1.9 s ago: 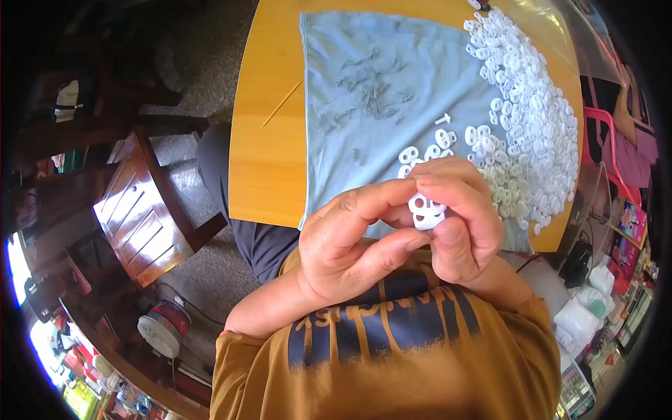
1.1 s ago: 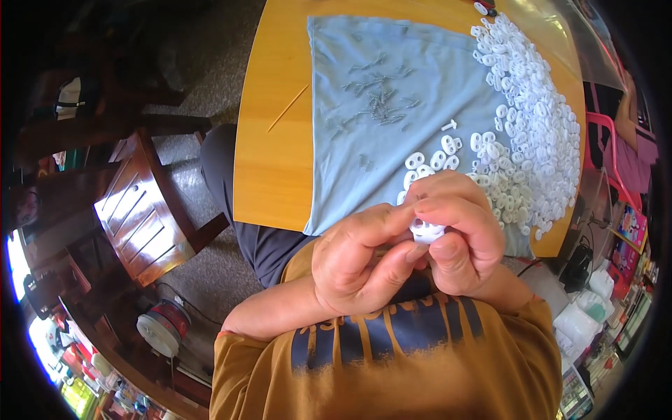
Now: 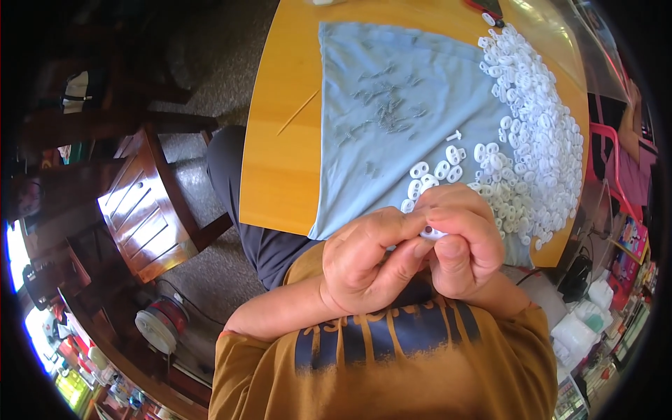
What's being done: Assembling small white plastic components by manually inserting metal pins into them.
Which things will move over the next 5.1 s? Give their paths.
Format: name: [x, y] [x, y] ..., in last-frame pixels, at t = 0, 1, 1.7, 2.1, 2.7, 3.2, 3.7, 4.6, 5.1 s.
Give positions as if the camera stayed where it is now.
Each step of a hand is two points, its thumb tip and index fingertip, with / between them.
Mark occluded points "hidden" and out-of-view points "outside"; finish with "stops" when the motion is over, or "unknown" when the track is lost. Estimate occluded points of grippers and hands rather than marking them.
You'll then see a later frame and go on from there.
white plastic cord lock plunger: hidden hidden hidden hidden [377, 210] [388, 214] [393, 215] [396, 197] [402, 204]
small metal spring: hidden hidden hidden hidden hidden hidden hidden [419, 191] [414, 205]
left hand: [422, 244]/[422, 220] [433, 72]/[450, 47] [483, 140]/[503, 135] [493, 144]/[501, 139] [365, 212]/[372, 202] [373, 220]/[383, 208] [378, 222]/[386, 208] [388, 213]/[385, 189] [397, 216]/[393, 196]
right hand: [434, 241]/[428, 216] [400, 279]/[404, 265] [389, 299]/[383, 283] [394, 287]/[398, 276] [511, 94]/[514, 69] [480, 108]/[484, 93] [428, 149]/[429, 141] [433, 192]/[432, 169] [430, 205]/[428, 182]

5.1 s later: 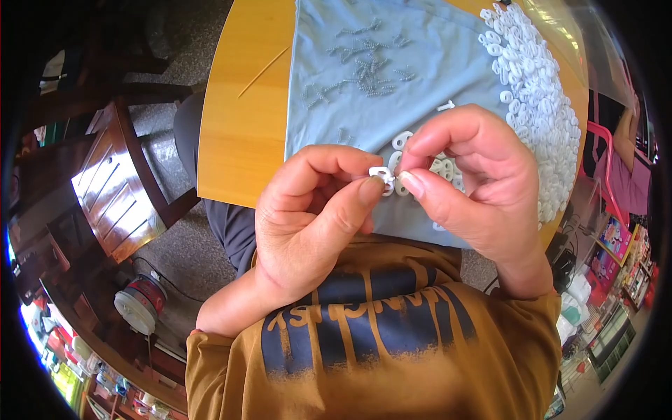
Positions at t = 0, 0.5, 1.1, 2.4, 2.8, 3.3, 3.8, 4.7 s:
white plastic cord lock plunger: [381, 175] [379, 179] [380, 177] [330, 182] [338, 186] [383, 185] [375, 177] [381, 183]
small metal spring: [396, 177] [391, 181] [392, 177] [346, 182] [356, 187] [403, 191] [393, 180] [396, 183]
white oval cord lock shell: hidden hidden hidden [371, 191] [376, 200] [400, 201] [407, 187] [413, 181]
left hand: [374, 189]/[371, 164] [370, 192]/[361, 172] [373, 189]/[369, 171] [322, 194]/[317, 174] [325, 200]/[323, 176] [372, 197]/[373, 168] [363, 188]/[363, 161] [372, 198]/[366, 173]
right hand: [415, 178]/[415, 149] [416, 183]/[412, 168] [411, 180]/[414, 168] [398, 195]/[400, 186] [396, 209]/[401, 201] [403, 218]/[408, 191] [407, 198]/[393, 157] [406, 194]/[425, 168]

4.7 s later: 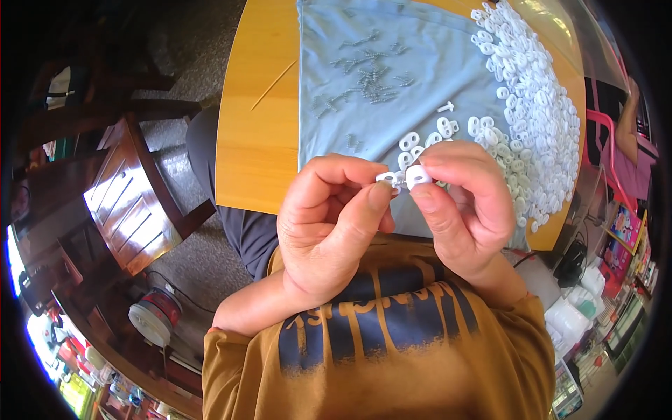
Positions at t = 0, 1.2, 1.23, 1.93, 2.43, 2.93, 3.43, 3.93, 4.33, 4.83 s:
white plastic cord lock plunger: [390, 181] [413, 211] [414, 212] [419, 221] [407, 196] hidden hidden hidden hidden hidden
small metal spring: [403, 180] [415, 195] [416, 196] hidden hidden hidden hidden hidden hidden hidden
white oval cord lock shell: [418, 176] [414, 194] [416, 195] [420, 217] [407, 192] hidden hidden hidden hidden hidden
left hand: [382, 195]/[375, 172] [396, 226]/[396, 163] [398, 227]/[398, 165] [408, 235]/[402, 206] [392, 212]/[395, 172] unknown
right hand: [413, 189]/[428, 163] [407, 228]/[406, 165] [407, 228]/[406, 166] [427, 241]/[409, 196] [405, 219]/[412, 164] [380, 247]/[377, 231] [370, 290]/[362, 277] [365, 291]/[358, 275] [368, 292]/[358, 273] [377, 289]/[368, 273]

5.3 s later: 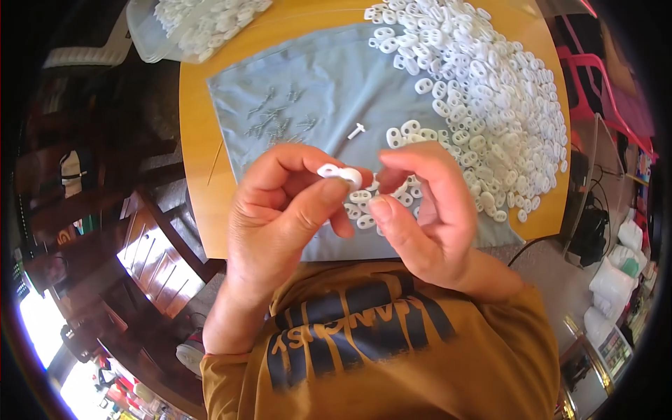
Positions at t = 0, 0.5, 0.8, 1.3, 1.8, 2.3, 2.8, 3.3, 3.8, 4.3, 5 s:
white plastic cord lock plunger: [331, 171] [278, 195] [265, 231] [282, 226] [282, 224] [268, 231] [275, 234] [281, 231] stops
white oval cord lock shell: [351, 177] [359, 191] [358, 144] hidden hidden hidden hidden [356, 141] stops
small metal spring: hidden hidden hidden [295, 151] [294, 151] [278, 227] [278, 236] [280, 233] [288, 236] [291, 231] [293, 232]
left hand: [339, 184]/[336, 168] [275, 205]/[279, 191] [259, 236]/[267, 229] [270, 231]/[284, 226] [271, 229]/[277, 223] [260, 237]/[261, 223] [269, 242]/[264, 221] [277, 240]/[271, 222] [286, 244]/[274, 230] [276, 250]/[278, 233] [285, 248]/[277, 224]
right hand: [379, 203]/[380, 171] [361, 196]/[363, 181] [373, 150]/[376, 134] [317, 148]/[317, 146] [310, 147]/[316, 144] [295, 227]/[286, 212] [295, 233]/[283, 224] [300, 230]/[285, 226] [309, 234]/[291, 227] [314, 228]/[292, 226] [314, 229]/[292, 227]

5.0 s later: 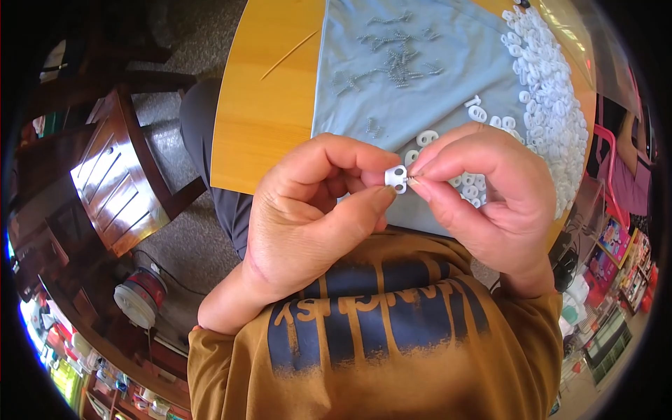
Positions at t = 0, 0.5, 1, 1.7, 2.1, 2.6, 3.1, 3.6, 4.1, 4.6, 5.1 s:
white plastic cord lock plunger: [396, 178] [393, 175] [395, 169] [349, 147] [375, 165] [374, 155] [381, 177] [382, 176] [393, 171] [400, 179] [411, 190]
small metal spring: [411, 180] [406, 175] [407, 171] [366, 146] [394, 167] [392, 155] [398, 173] [397, 171] [404, 166] [410, 167] [416, 172]
white oval cord lock shell: hidden hidden hidden [423, 158] [429, 179] [399, 173] [419, 159] [420, 156] [411, 158] [412, 166] [416, 171]
left hand: [387, 198]/[390, 162] [381, 189]/[389, 158] [385, 183]/[386, 154] [343, 161]/[337, 130] [364, 180]/[367, 137] [363, 168]/[368, 125] [368, 188]/[364, 155] [375, 187]/[366, 159] [383, 185]/[374, 155] [389, 202]/[388, 127] [388, 213]/[395, 139]
right hand: [431, 184]/[432, 174] [421, 187]/[426, 162] [419, 185]/[415, 169] [431, 190]/[428, 173] [430, 194]/[436, 175] [420, 194]/[415, 167] [447, 168]/[430, 147] [450, 171]/[444, 147] [430, 182]/[423, 153] [422, 195]/[420, 147] [416, 208]/[418, 147]

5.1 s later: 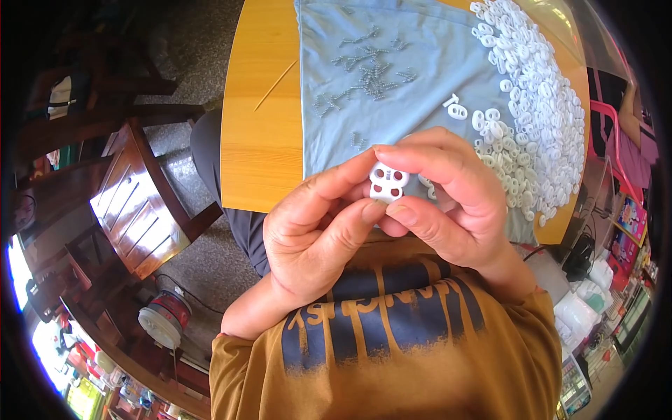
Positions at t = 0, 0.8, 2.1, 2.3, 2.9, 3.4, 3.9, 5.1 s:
white plastic cord lock plunger: [385, 192] [395, 199] [395, 205] [395, 208] [402, 174] hidden hidden hidden
white oval cord lock shell: [388, 174] [393, 182] [393, 195] [395, 204] [402, 170] hidden hidden hidden
left hand: [371, 216]/[368, 149] [383, 217]/[376, 161] [390, 220]/[374, 178] [390, 219]/[375, 188] [383, 188]/[384, 150] unknown
right hand: [393, 207]/[382, 154] [399, 208]/[381, 157] [401, 208]/[384, 175] [403, 210]/[389, 182] [409, 190]/[402, 147] [395, 230]/[391, 216] [379, 290]/[370, 280] [396, 304]/[396, 297]

